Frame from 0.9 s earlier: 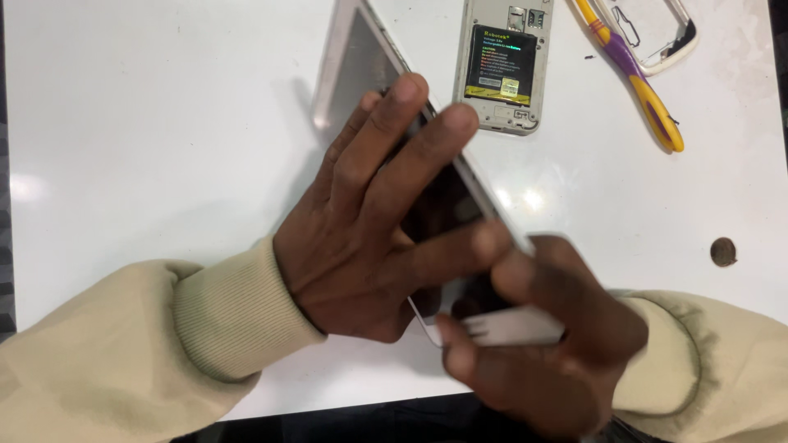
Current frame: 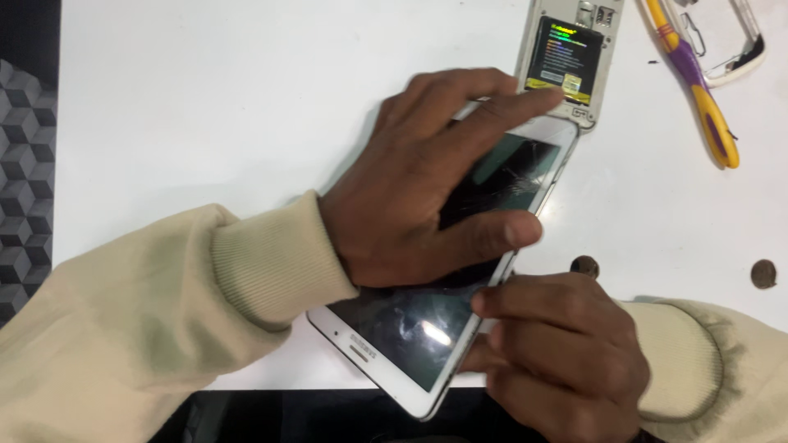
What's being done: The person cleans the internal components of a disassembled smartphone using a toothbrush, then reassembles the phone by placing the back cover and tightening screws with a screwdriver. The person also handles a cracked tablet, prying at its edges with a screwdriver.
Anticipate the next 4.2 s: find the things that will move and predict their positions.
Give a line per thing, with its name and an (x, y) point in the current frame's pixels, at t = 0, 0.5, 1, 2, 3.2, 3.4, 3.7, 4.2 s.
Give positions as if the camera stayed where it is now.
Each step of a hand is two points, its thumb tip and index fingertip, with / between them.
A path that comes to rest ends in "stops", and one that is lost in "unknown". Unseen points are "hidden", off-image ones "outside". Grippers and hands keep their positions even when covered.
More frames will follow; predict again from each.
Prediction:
white Samsung tablet with cracked screen: (449, 258) (478, 270) (485, 260) (474, 257) (463, 222) (462, 211) (452, 198) (448, 210)
left hand: (513, 245)/(523, 103) (549, 246)/(549, 96) (564, 221)/(554, 86) (551, 211)/(536, 78) (497, 178)/(534, 56) (489, 176)/(535, 58) (480, 159)/(532, 48) (475, 144)/(513, 61)
right hand: (436, 345)/(486, 363) (469, 361)/(491, 375) (449, 368)/(501, 422) (379, 380)/(448, 424) (325, 408)/(366, 411) (312, 389)/(328, 398) (294, 361)/(306, 381) (345, 361)/(389, 373)

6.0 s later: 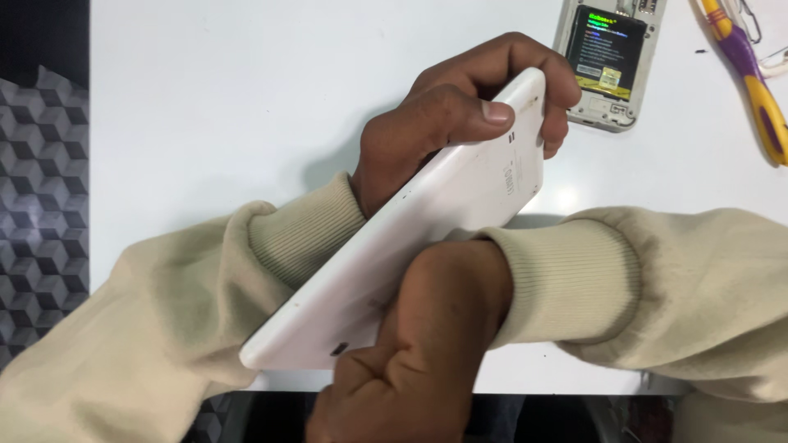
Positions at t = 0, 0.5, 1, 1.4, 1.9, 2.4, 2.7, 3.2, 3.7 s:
white Samsung tablet with cracked screen: (412, 234) (414, 216) (400, 232) (395, 223) (398, 233) (430, 218) (443, 223) (450, 219) (455, 219)
green and black screwdriver: (525, 224) (525, 224) (525, 224) (534, 281) (524, 189) (496, 192) (505, 245) (511, 191) (507, 184)
left hand: (502, 117)/(559, 116) (447, 93)/(508, 84) (434, 96)/(494, 87) (427, 94)/(494, 81) (424, 77)/(474, 78) outside/(372, 59) outside/(405, 57) (390, 10)/(406, 58) (391, 10)/(415, 56)
right hand: (472, 262)/(437, 227) (533, 237)/(483, 229) (522, 102)/(589, 82) (493, 271)/(546, 261) (525, 203)/(534, 202) (483, 209)/(459, 209) (484, 258)/(496, 263) (495, 217)/(518, 211) (489, 175)/(510, 170)

